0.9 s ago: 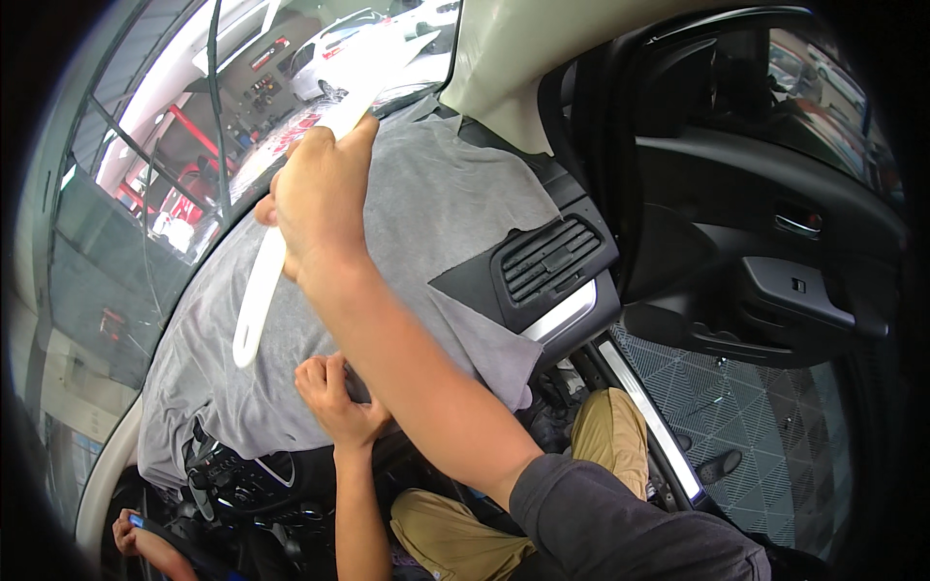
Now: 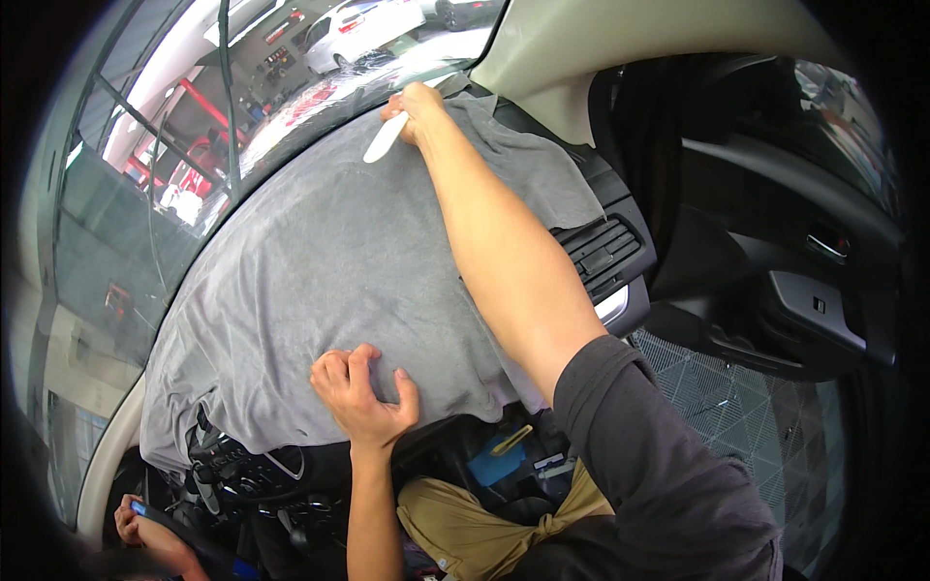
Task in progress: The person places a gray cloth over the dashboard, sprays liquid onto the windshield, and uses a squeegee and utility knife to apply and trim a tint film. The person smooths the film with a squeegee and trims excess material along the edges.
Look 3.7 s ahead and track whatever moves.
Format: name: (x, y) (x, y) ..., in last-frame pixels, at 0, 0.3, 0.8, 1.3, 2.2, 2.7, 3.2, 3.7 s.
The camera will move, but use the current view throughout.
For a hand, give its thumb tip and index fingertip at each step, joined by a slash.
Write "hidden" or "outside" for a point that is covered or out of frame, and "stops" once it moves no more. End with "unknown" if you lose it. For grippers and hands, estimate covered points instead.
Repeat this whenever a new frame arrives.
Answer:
white long-handled squeegee: (398, 122) (402, 132) (578, 282) (430, 47) (495, 139) (487, 46) (411, 71) (461, 16)
left hand: (397, 375)/(374, 356) (400, 368)/(379, 351) (406, 358)/(390, 347) (348, 275)/(346, 280) (370, 296)/(351, 294) (369, 293)/(350, 292) (386, 292)/(367, 292) (385, 286)/(364, 278)
right hand: (404, 92)/(402, 89) (405, 108)/(399, 108) (595, 352)/(577, 322) (456, 87)/(456, 36) (506, 167)/(511, 138) (504, 45)/(542, 38) (418, 71)/(426, 57) outside

